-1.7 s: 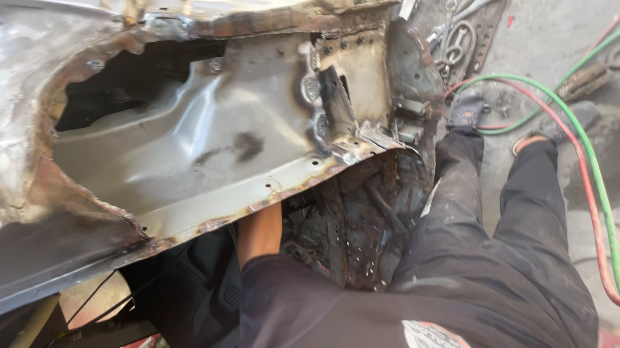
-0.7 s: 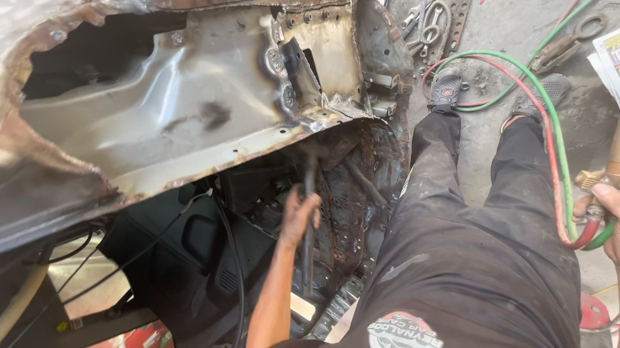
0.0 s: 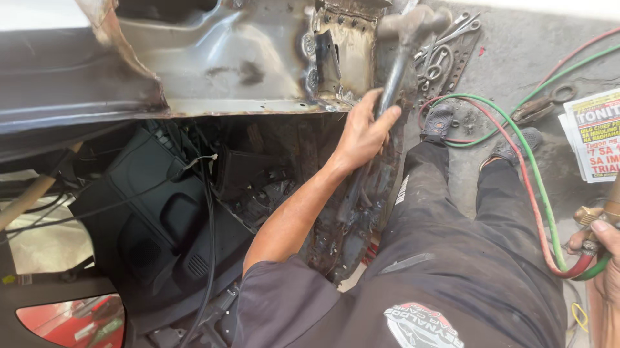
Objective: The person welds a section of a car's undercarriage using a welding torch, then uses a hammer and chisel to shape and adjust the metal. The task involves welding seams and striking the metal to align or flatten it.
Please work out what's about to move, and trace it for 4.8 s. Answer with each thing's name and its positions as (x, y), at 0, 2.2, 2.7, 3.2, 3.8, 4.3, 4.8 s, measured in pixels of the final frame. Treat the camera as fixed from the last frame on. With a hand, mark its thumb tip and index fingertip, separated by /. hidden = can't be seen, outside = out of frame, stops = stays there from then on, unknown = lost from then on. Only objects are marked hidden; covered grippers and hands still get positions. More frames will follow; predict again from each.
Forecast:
brass welding torch: (610, 205) hidden hidden hidden (541, 136) (493, 112) (448, 97)
ball-peen hammer with steel handle: (394, 82) (300, 189) stops
thin welding filler rod: hidden (272, 201) (272, 201) (298, 206) (355, 192) (370, 95) (382, 70)
left hand: (393, 112)/(388, 99) (307, 179)/(309, 179) (305, 207)/(303, 205) (302, 212)/(297, 207) (367, 229)/(370, 225) (387, 129)/(389, 122) (400, 107)/(401, 101)

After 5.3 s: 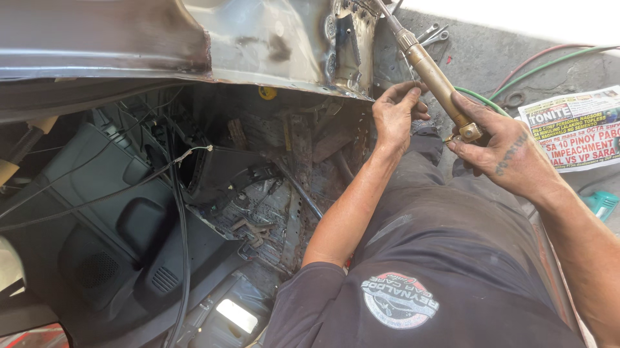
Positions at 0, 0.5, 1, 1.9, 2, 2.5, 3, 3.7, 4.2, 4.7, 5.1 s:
brass welding torch: (429, 70) (431, 65) (424, 59) (425, 62) (425, 62) (422, 63) (421, 61) stops
thin welding filler rod: (406, 63) (392, 54) (374, 36) (372, 30) stops
left hand: (416, 89)/(420, 84) (407, 79)/(411, 80) (395, 62)/(400, 60) (391, 52)/(394, 50) stops
right hand: (449, 149)/(455, 92) (448, 145)/(454, 89) (448, 133)/(452, 80) (447, 134)/(454, 83) (447, 133)/(452, 83) (446, 133)/(451, 82) (445, 133)/(450, 81) stops

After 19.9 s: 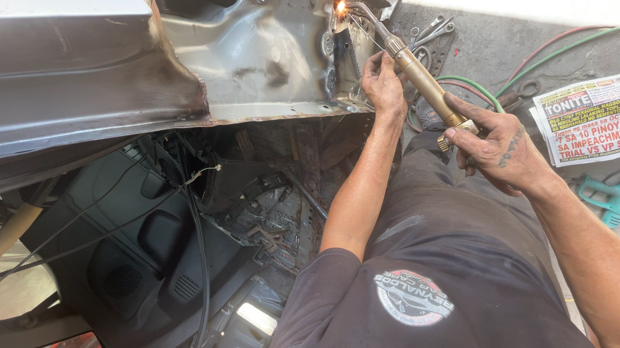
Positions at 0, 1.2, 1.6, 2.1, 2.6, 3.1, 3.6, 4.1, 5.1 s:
brass welding torch: (418, 75) (419, 76) (417, 78) (418, 76) (417, 76) (416, 80) (557, 113) (588, 127) (558, 154)
thin welding filler rod: (367, 34) (364, 32) (365, 34) (364, 32) (368, 36) (396, 76) (422, 112) (444, 114) (385, 191)
left hand: (386, 53)/(390, 51) (383, 49)/(385, 47) (384, 51)/(386, 50) (384, 52)/(387, 50) (387, 55)/(390, 54) (397, 66)/(401, 65) (434, 134)/(438, 126) (444, 146)/(448, 141) (389, 216)/(388, 211)
right hand: (448, 136)/(448, 98) (450, 137)/(448, 98) (447, 137)/(446, 99) (446, 137)/(446, 99) (445, 136)/(445, 99) (445, 140)/(445, 102) (532, 167)/(557, 135) (569, 179)/(572, 171) (573, 226)/(586, 184)

